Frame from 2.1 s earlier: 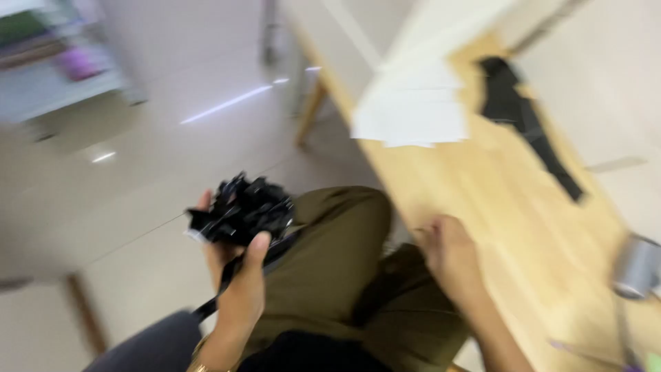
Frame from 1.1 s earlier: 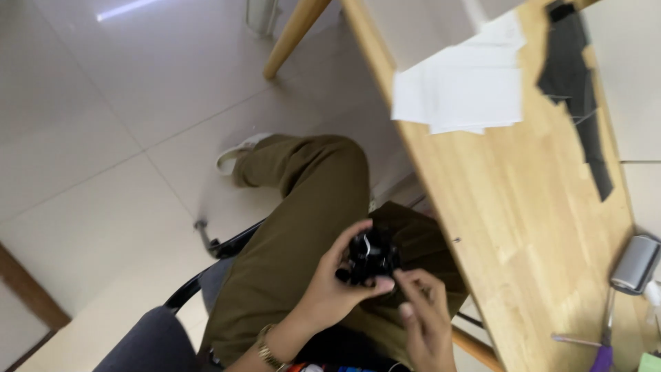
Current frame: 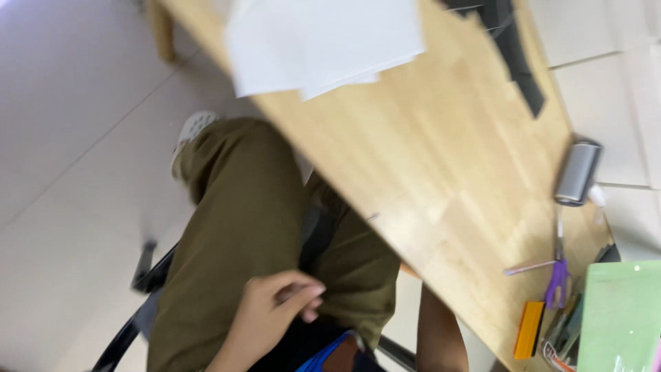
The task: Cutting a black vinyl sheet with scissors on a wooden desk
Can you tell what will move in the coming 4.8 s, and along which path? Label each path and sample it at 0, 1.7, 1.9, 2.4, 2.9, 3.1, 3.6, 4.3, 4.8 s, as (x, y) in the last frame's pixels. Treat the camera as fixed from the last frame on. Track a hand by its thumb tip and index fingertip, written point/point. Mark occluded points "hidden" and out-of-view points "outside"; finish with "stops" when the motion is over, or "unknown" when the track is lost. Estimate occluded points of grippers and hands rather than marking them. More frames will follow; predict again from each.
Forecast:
large black vinyl sheet with white grid backing: hidden outside outside (452, 199) (300, 224) (321, 257) (364, 291) (305, 333) (231, 314)
left hand: (318, 290)/(321, 293) (345, 289)/(373, 276) outside/(475, 366) outside/(465, 298) (338, 319)/(243, 353) (370, 359)/(355, 302) (242, 243)/(217, 218) (69, 348)/(31, 316) outside
right hand: (443, 238)/(439, 236) outside outside outside/(443, 330) (428, 327)/(407, 306) (441, 320)/(423, 299) (451, 299)/(434, 305) (386, 308)/(374, 295) (280, 265)/(285, 253)

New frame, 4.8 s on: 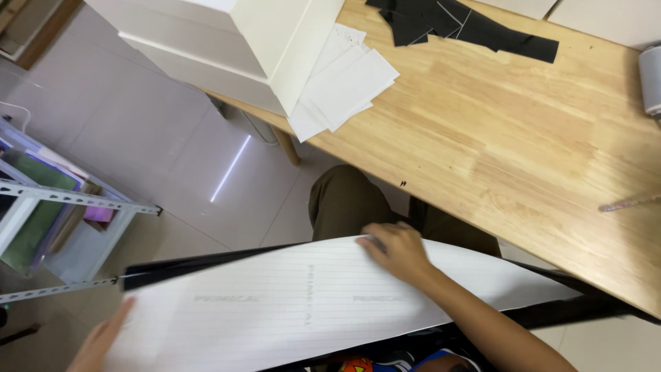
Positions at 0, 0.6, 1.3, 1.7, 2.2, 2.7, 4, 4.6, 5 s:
large black vinyl sheet with white grid backing: (346, 295) (286, 275) (378, 241) (382, 244) (383, 230) (382, 220) (366, 223) stops
purple-handled scissors: outside outside outside outside outside outside outside (659, 152) (639, 167)
left hand: (130, 347)/(126, 302) outside/(145, 334) (350, 297)/(316, 242) (351, 273)/(332, 248) (365, 225)/(341, 198) (365, 200)/(339, 179) (363, 202)/(335, 181) (380, 214)/(335, 180) (370, 205)/(335, 181)
right hand: (360, 239)/(365, 232) (312, 199)/(310, 191) (396, 268)/(393, 221) (390, 271)/(392, 229) (395, 292)/(397, 249) (386, 290)/(381, 252) outside unknown

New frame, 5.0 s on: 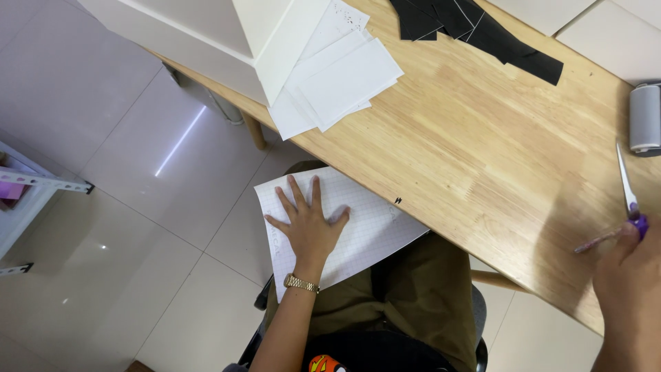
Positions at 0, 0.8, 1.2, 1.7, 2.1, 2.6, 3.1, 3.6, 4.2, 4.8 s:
large black vinyl sheet with white grid backing: (346, 227) (353, 228) (355, 227) (358, 229) (359, 225) (356, 224) (353, 223) stops
purple-handled scissors: (632, 207) (392, 353) (426, 296) (439, 343) (394, 304) stops
left hand: (350, 209)/(315, 178) (348, 207)/(318, 179) (349, 208)/(319, 181) (354, 209)/(322, 181) (353, 207)/(322, 181) (317, 211)/(313, 183) stops
right hand: (630, 227)/(637, 224) (420, 349)/(392, 361) (441, 353)/(421, 304) outside/(434, 369) (405, 316)/(388, 325) (411, 331)/(392, 325) (411, 328)/(392, 322) (408, 332)/(391, 318) (405, 341)/(393, 320) (404, 337)/(389, 317)

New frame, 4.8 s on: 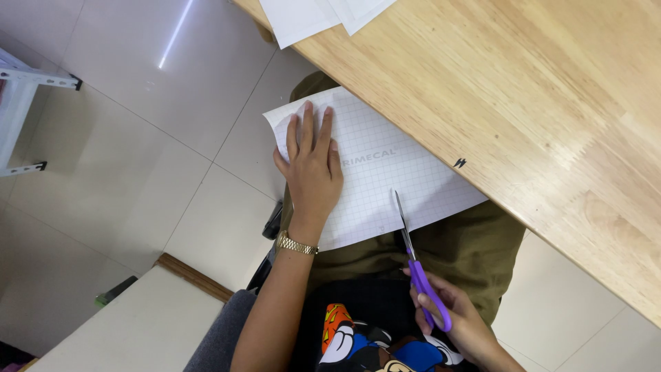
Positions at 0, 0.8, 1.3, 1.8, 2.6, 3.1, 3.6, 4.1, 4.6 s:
large black vinyl sheet with white grid backing: (374, 170) (371, 171) (372, 171) (371, 171) (371, 172) (371, 171) (375, 177) (392, 224) (370, 210)
purple-handled scissors: (414, 261) (407, 246) (408, 246) (406, 237) (406, 228) (403, 211) (407, 223) (436, 282) (414, 283)
left hand: (331, 144)/(329, 110) (330, 144)/(328, 110) (331, 145)/(328, 111) (332, 144)/(329, 112) (333, 145)/(329, 112) (334, 146)/(331, 112) (346, 140)/(360, 94) (356, 201)/(379, 200) (382, 295)/(351, 226)
right hand: (418, 297)/(403, 269) (408, 278)/(398, 254) (407, 281)/(399, 253) (403, 270)/(395, 242) (404, 258)/(396, 237) (400, 239)/(401, 249) (403, 252)/(394, 230) (441, 312)/(423, 283) (422, 310)/(408, 290)

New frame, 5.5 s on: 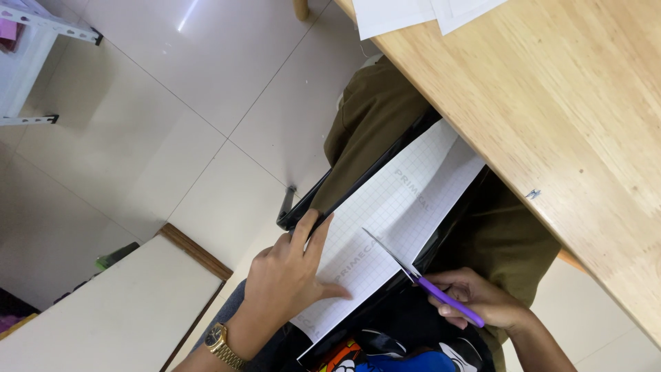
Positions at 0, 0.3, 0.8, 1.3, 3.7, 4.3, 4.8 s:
large black vinyl sheet with white grid backing: (384, 222) (384, 221) (389, 212) (397, 207) (417, 207) (422, 209) (461, 233)
small curled black vinyl piece: hidden hidden hidden hidden hidden (306, 301) (347, 340)
purple-handled scissors: (421, 280) (419, 280) (418, 280) (417, 284) hidden (404, 299) (551, 296)
left hand: (355, 300)/(324, 215) (350, 298)/(323, 211) (328, 234)/(346, 207) (333, 243)/(357, 202) (332, 258)/(362, 223) (335, 267)/(369, 220) (380, 316)/(421, 267)

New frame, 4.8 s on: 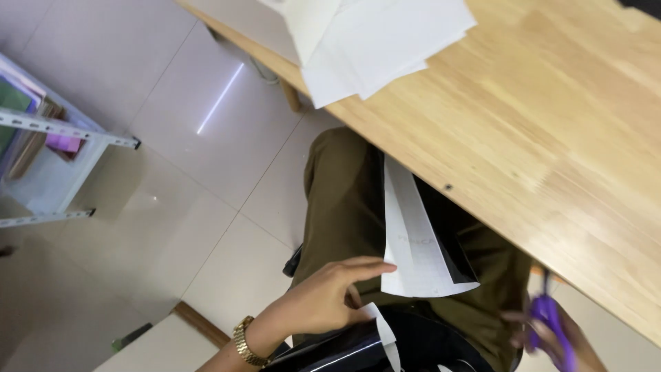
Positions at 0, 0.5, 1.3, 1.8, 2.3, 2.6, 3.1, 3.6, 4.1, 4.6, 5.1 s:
large black vinyl sheet with white grid backing: (421, 238) (413, 258) (406, 261) (401, 264) (372, 237) (374, 243) (341, 244) (355, 243) (370, 229) (379, 226) (375, 226)
small curled black vinyl piece: (346, 346) (389, 329) outside outside outside outside outside hidden hidden hidden hidden
purple-handled scissors: (545, 310) (443, 259) (439, 267) (436, 273) (380, 283) (521, 285) (444, 304) (426, 262) (457, 291) (457, 334) (443, 317)
left hand: (370, 318)/(397, 272) (403, 300)/(435, 278) outside unknown
right hand: (529, 321)/(520, 300) (420, 286)/(432, 262) (434, 289)/(443, 261) (405, 292)/(418, 270) (380, 317)/(387, 293) (500, 329)/(494, 304) (459, 335)/(441, 298) (432, 281)/(423, 251) (451, 329)/(449, 280) (464, 367)/(444, 343) (445, 346)/(428, 330)

